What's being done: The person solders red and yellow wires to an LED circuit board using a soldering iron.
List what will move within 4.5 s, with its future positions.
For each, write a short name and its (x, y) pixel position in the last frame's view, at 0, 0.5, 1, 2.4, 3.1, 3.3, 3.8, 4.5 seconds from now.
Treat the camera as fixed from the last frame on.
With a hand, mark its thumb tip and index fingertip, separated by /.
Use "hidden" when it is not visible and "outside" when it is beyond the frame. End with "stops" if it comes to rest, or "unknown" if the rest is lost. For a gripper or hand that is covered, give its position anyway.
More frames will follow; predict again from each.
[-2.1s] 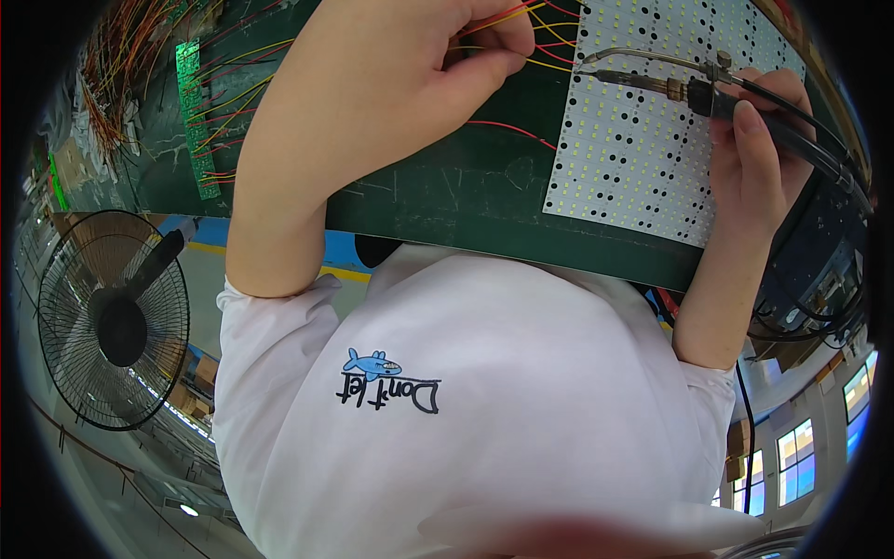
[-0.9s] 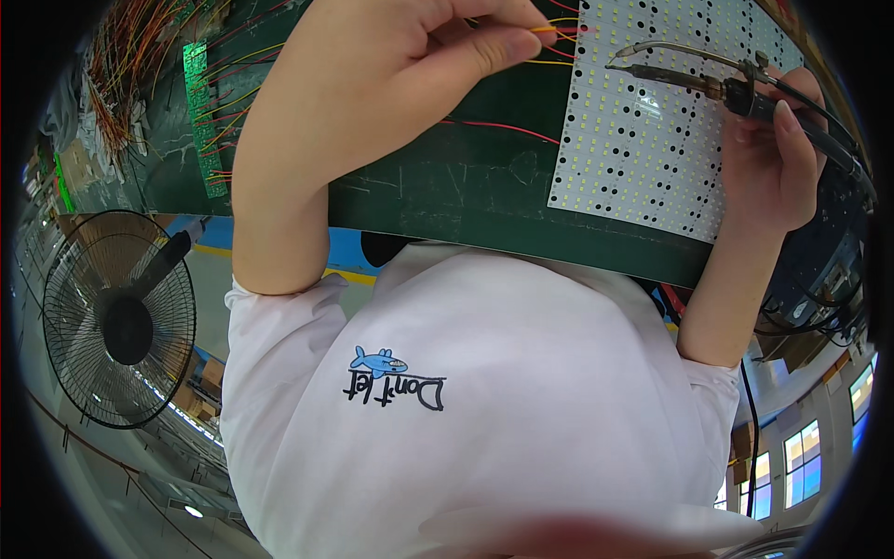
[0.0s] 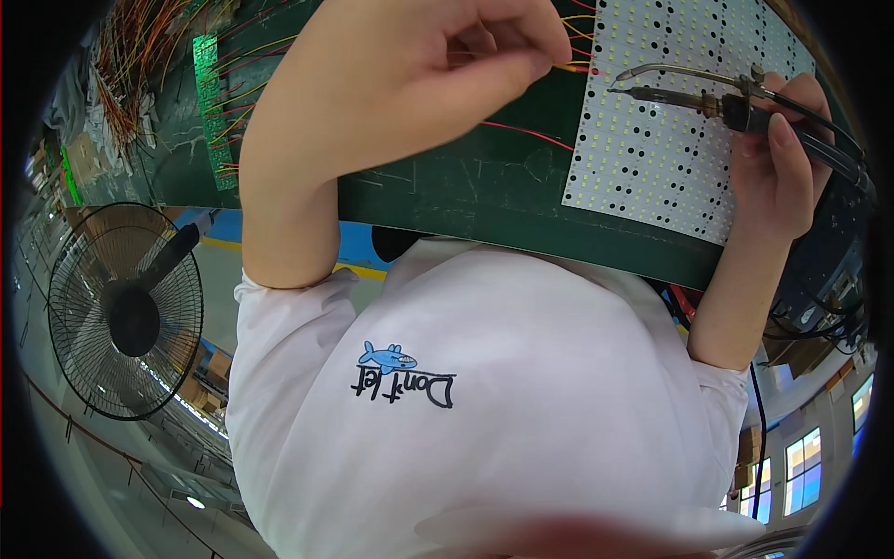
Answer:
soldering iron with solder feed tube: (738, 113) (733, 112) (717, 106) (742, 108) (739, 102) (738, 103) (735, 99) (730, 85)
bunch of red and yellow wires: (570, 66) (564, 75) (567, 74) (540, 70) (518, 74) (522, 77) (500, 72) (526, 127)
left hand: (526, 63)/(545, 53) (522, 75)/(542, 63) (523, 70)/(538, 60) (494, 93)/(513, 55) (458, 93)/(471, 57) (457, 102)/(469, 61) (405, 140)/(389, 78) (473, 130)/(479, 115)
right hand: (777, 121)/(773, 105) (776, 125)/(770, 107) (761, 125)/(760, 105) (782, 125)/(777, 97) (779, 116)/(771, 91) (781, 117)/(769, 91) (780, 118)/(767, 89) (770, 91)/(765, 68)

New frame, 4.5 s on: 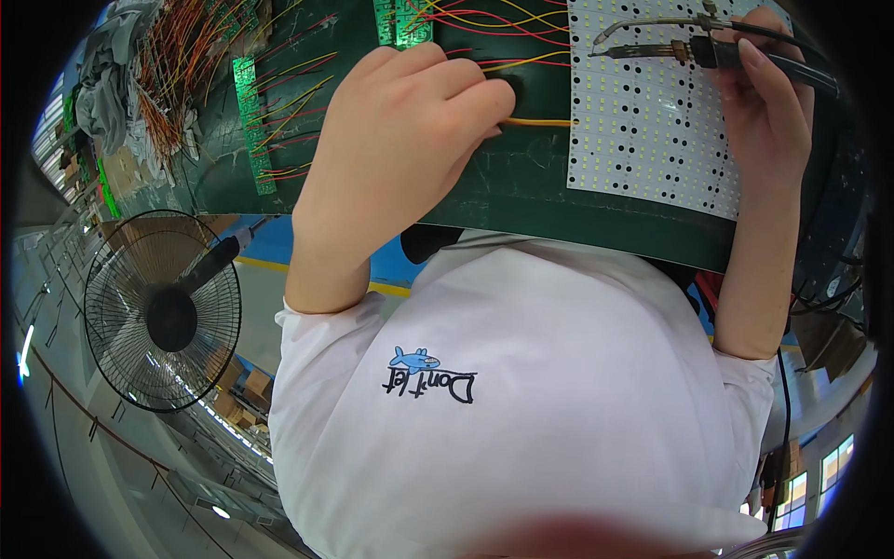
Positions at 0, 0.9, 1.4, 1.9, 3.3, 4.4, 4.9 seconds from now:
soldering iron with solder feed tube: (707, 52) (720, 64) (713, 86) (713, 82) (725, 118) (727, 113) (724, 107)
bunch of red and yellow wires: (528, 120) (556, 74) (564, 78) (565, 77) (567, 86) (532, 14) (528, 13)
left hand: (480, 126)/(482, 111) (528, 86)/(543, 67) (535, 87)/(532, 72) (537, 87)/(534, 73) (545, 90)/(542, 73) (522, 99)/(518, 82) (521, 103)/(519, 80)
right hand: (743, 46)/(735, 27) (764, 67)/(746, 48) (752, 91)/(752, 73) (753, 87)/(751, 66) (764, 129)/(764, 106) (760, 128)/(768, 110) (755, 120)/(763, 104)

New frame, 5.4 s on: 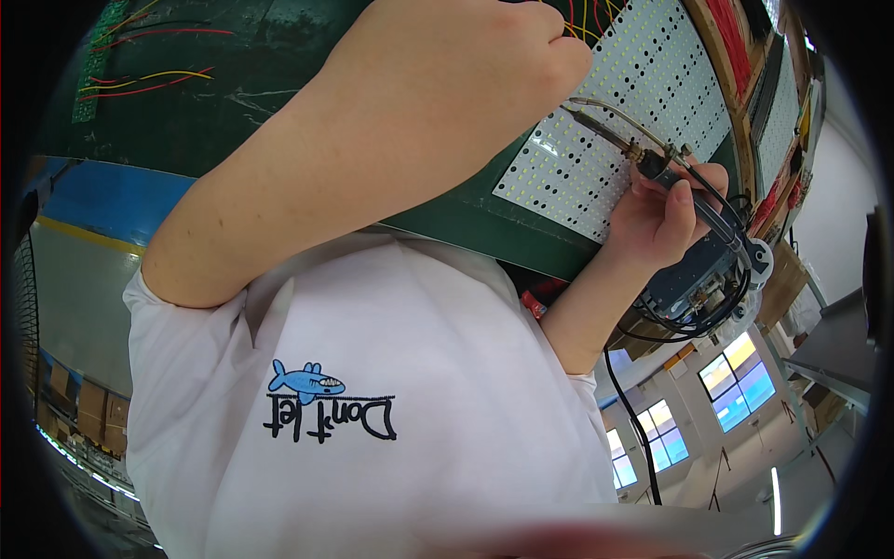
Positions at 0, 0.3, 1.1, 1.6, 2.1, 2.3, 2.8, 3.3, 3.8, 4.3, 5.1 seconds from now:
soldering iron with solder feed tube: (652, 165) (662, 170) (673, 177) (668, 173) (678, 184) (683, 164) (683, 170) (684, 155) (684, 156) (697, 172) (700, 174)
green circuit strip with red and yellow wires: (95, 53) (95, 53) (95, 53) hidden (53, 157) (317, 151) (364, 93) (386, 75) (379, 81) (376, 86) (349, 76)
bunch of red and yellow wires: (587, 25) (590, 22) outside stops
right hand: (680, 190)/(693, 172) (689, 199)/(696, 181) (696, 200)/(700, 183) (690, 195)/(694, 180) (703, 203)/(703, 190) (705, 194)/(707, 187) (706, 196)/(708, 190) (707, 188)/(710, 176) (707, 190)/(709, 175) (714, 200)/(719, 188) (716, 201)/(719, 191)

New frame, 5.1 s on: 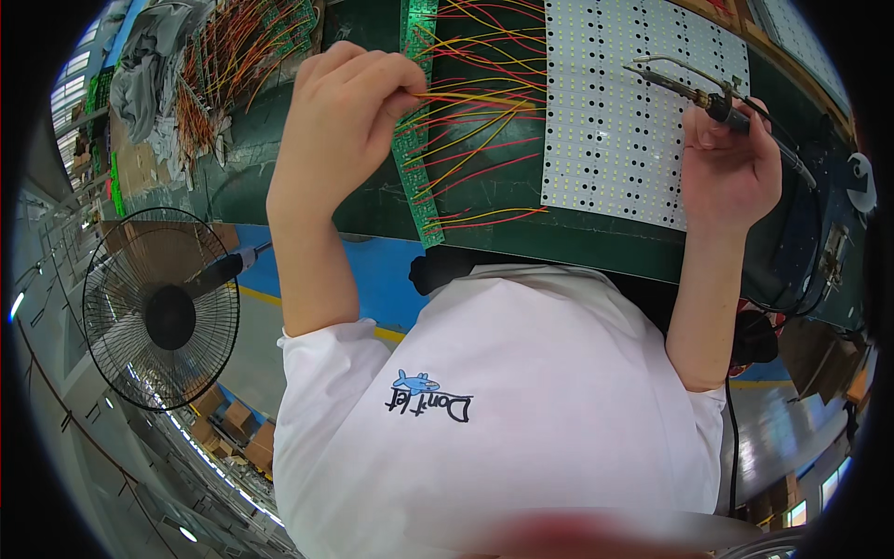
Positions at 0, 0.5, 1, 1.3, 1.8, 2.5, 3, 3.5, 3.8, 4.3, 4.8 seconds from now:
soldering iron with solder feed tube: (721, 109) (725, 110) (725, 112) (727, 115) (724, 112) (676, 154) (688, 152) (679, 156) (667, 150) (687, 157) (664, 152)
green circuit strip with red and yellow wires: (412, 165) (410, 180) (417, 177) (416, 231) (413, 221) (414, 228) (423, 107) (418, 236) stops
left hand: (409, 93)/(414, 87) (445, 108)/(463, 96) (460, 94)/(470, 84) (499, 115)/(521, 99) (529, 117)/(542, 105) (523, 106)/(536, 72) (507, 148)/(541, 133) (519, 127)/(534, 98) (518, 118)/(529, 86) (519, 142)/(540, 122) (517, 120)/(529, 89)
right hand: (758, 127)/(744, 111) (762, 132)/(749, 116) (762, 130)/(746, 112) (765, 133)/(750, 115) (765, 134)/(750, 111) (709, 156)/(712, 144) (721, 156)/(723, 144) (708, 157)/(717, 148) (694, 153)/(707, 141) (717, 161)/(721, 146) (690, 153)/(704, 144)

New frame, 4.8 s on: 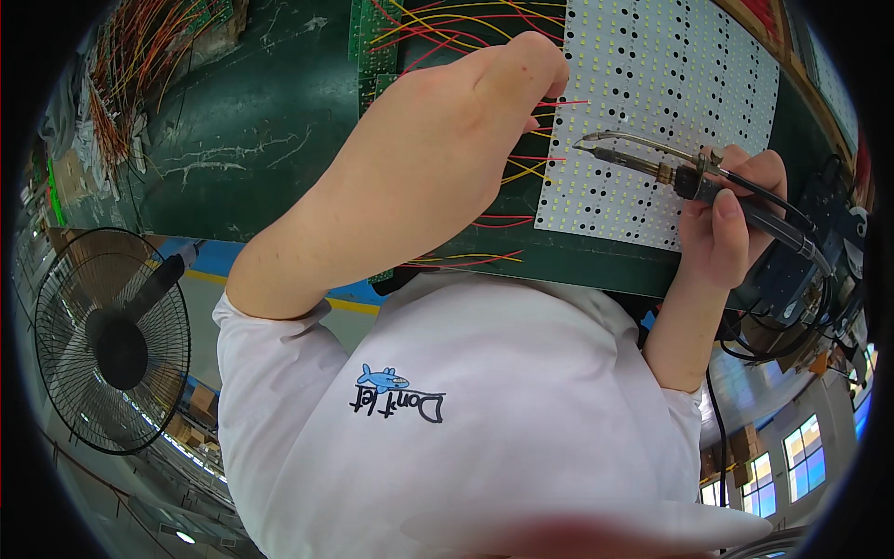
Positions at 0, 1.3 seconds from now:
soldering iron with solder feed tube: (690, 183) (673, 171)
right hand: (723, 198)/(733, 182) (698, 188)/(715, 170)

